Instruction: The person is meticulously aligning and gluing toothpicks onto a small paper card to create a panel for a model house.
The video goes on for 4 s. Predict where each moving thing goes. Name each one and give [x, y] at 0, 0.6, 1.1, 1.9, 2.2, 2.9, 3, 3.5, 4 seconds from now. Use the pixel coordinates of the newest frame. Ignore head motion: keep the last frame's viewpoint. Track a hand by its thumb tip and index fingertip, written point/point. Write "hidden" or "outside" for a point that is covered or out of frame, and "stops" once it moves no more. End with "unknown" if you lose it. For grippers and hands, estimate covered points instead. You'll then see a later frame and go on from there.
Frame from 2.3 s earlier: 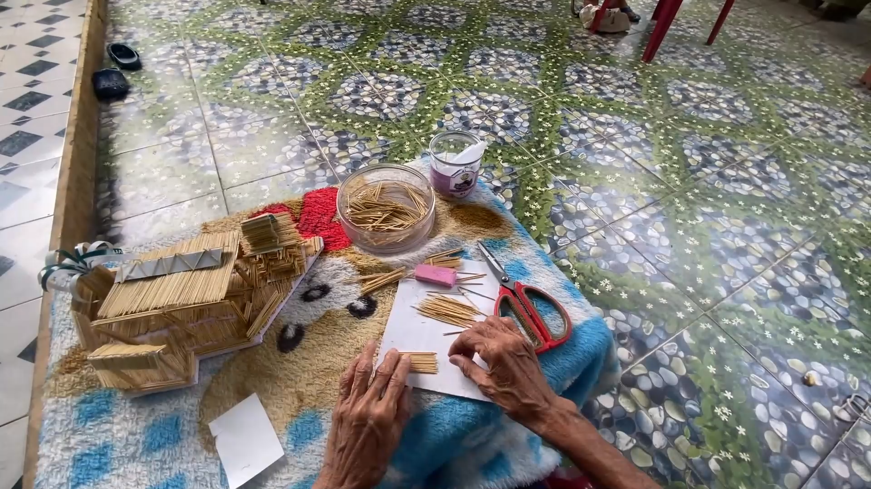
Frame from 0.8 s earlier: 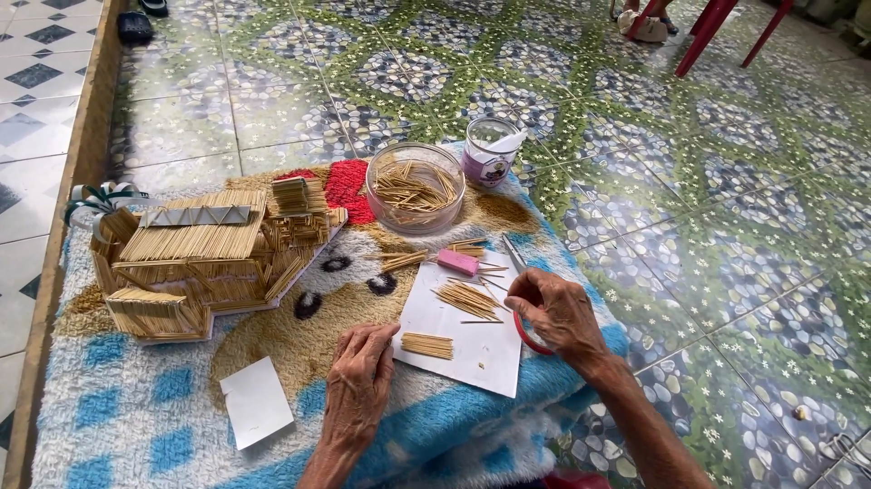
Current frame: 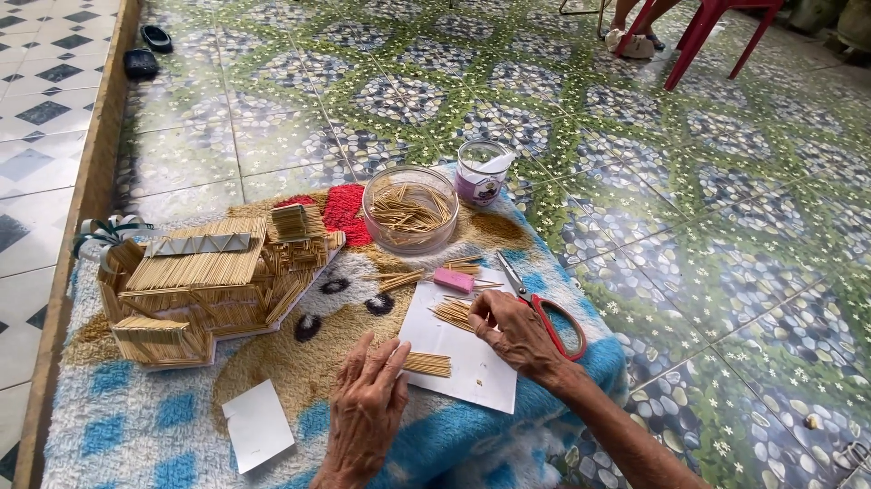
single toothpick: hidden hidden [458, 381] [459, 382] [464, 356] [452, 353] [452, 354] [456, 352] hidden
left hand: [401, 376]/[404, 342] [414, 379]/[420, 351] [414, 380]/[419, 351] [413, 380]/[418, 352] [415, 381]/[418, 353] [417, 381]/[419, 356] [419, 381]/[419, 357] [419, 380]/[420, 354] [399, 373]/[392, 375]
right hand: [473, 317]/[476, 319] [471, 391]/[461, 388] [471, 386]/[465, 380] [472, 387]/[465, 382] [480, 356]/[472, 354] [461, 333]/[462, 344] [459, 334]/[462, 343] [464, 331]/[467, 342] [447, 376]/[450, 375]

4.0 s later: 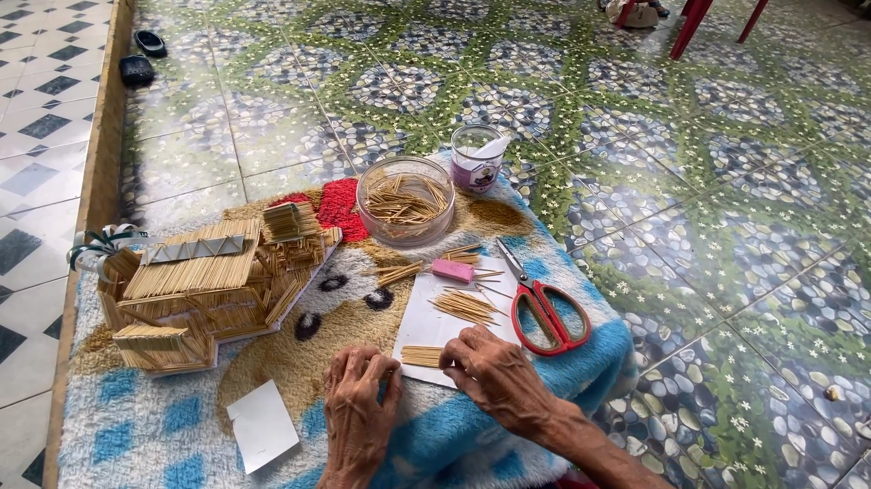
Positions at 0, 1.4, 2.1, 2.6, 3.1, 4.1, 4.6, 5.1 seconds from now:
single toothpick: hidden hidden hidden hidden [441, 385] [466, 353] stops
left hand: [399, 369]/[391, 370] [391, 373]/[387, 381] [391, 374]/[390, 381] [390, 374]/[389, 383] [393, 374]/[392, 369] [431, 385]/[427, 351] stops
right hand: [446, 369]/[449, 368] [434, 383]/[432, 386] [443, 385]/[440, 384] [443, 382]/[439, 386] [455, 395]/[453, 398] [491, 350]/[479, 350] [485, 342]/[480, 349] [479, 349]/[475, 349]

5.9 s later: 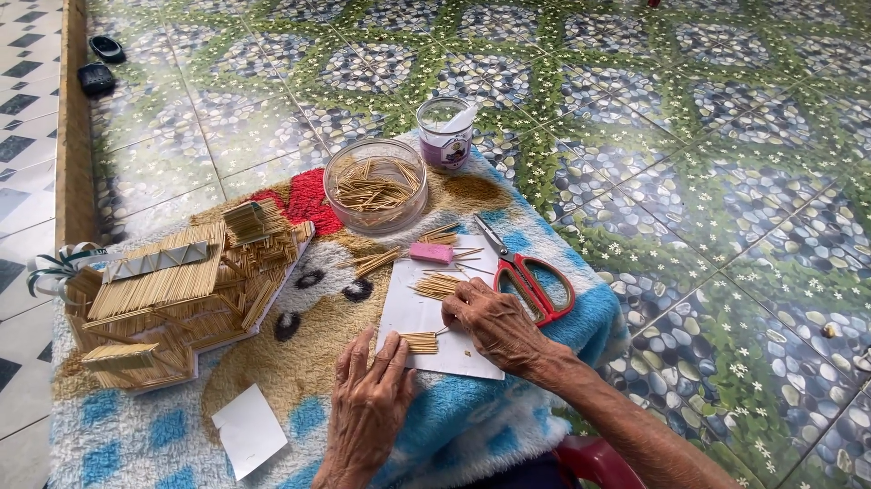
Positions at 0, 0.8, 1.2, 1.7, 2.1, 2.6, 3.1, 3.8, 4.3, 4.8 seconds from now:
right hand: [477, 320]/[452, 319] [445, 305]/[444, 314] [441, 305]/[443, 318] [442, 309]/[436, 323] [436, 312]/[440, 321] [442, 307]/[438, 319] stops

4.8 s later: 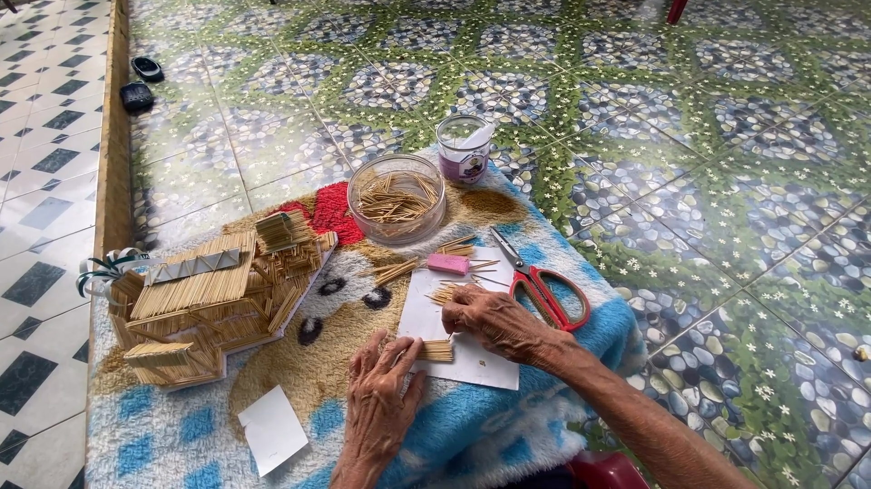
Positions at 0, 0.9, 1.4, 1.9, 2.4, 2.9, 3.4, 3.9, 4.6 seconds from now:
single toothpick: [453, 336] hidden hidden hidden hidden hidden [455, 371] [446, 371] [430, 366]
right hand: [460, 318]/[457, 329] [458, 322]/[456, 329] [452, 330]/[456, 332] [451, 326]/[455, 329] [459, 327]/[463, 332] [467, 363]/[467, 363] [472, 383]/[469, 384] [455, 379]/[453, 379] [443, 375]/[447, 377]

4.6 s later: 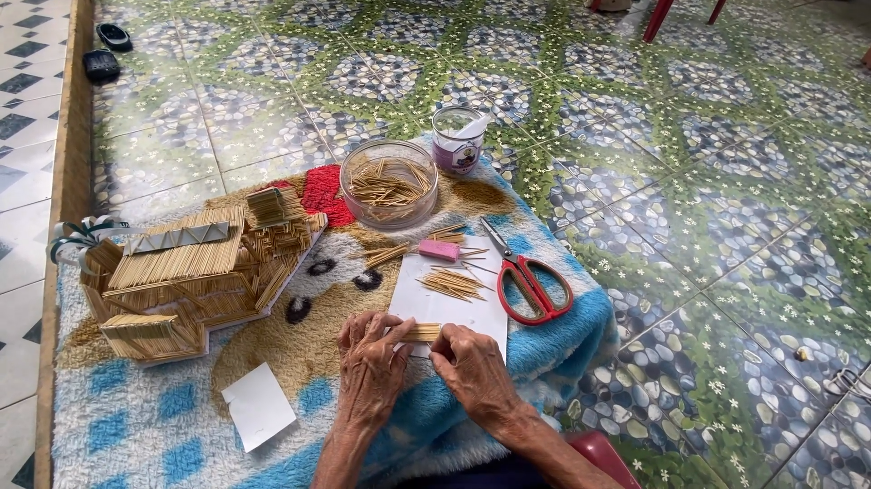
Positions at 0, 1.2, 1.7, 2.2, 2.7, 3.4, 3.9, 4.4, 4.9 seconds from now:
single toothpick: [422, 344] [420, 356] [417, 354] hidden hidden [465, 351] [465, 360] [468, 351] [470, 338]
left hand: [410, 343]/[412, 322] [397, 347]/[409, 322] [394, 351]/[409, 323] [402, 345]/[409, 321] [411, 334]/[411, 328] [406, 324]/[409, 323] [415, 338]/[420, 318] [420, 348]/[417, 316] [418, 337]/[421, 318]
right hand: [434, 353]/[438, 355] [431, 361]/[431, 362] [425, 360]/[423, 357] [432, 356]/[424, 351] [429, 347]/[422, 336] [482, 355]/[479, 347] [490, 362]/[486, 353] [490, 356]/[484, 342] [491, 341]/[485, 329]

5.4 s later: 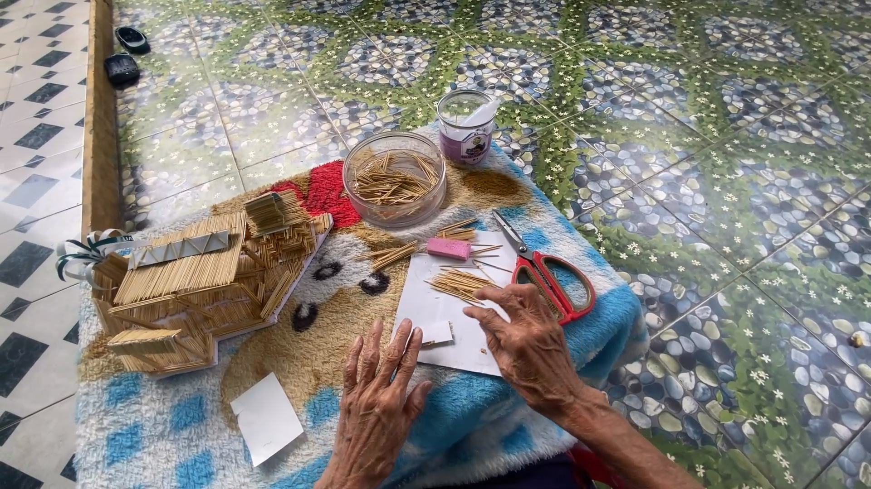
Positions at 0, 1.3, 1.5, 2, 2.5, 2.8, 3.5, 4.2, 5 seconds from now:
clear round container of toothpicks: [395, 179] [395, 179] [395, 179] [395, 179] [395, 179] [395, 179] [382, 166] [382, 139] [381, 163]
left hand: [431, 379]/[419, 330] [399, 369]/[401, 332] [363, 360]/[368, 330] [365, 234]/[379, 233] [375, 233]/[378, 227] [368, 231]/[373, 226] [394, 232]/[393, 223] [410, 244]/[399, 220] [405, 241]/[395, 222]
right hand: [485, 328]/[467, 306] [459, 360]/[426, 321] [467, 346]/[437, 311] [491, 370]/[486, 345] [503, 304]/[504, 300] [467, 188]/[465, 187] [420, 162]/[424, 149] [424, 144]/[428, 129] [416, 210]/[419, 208]

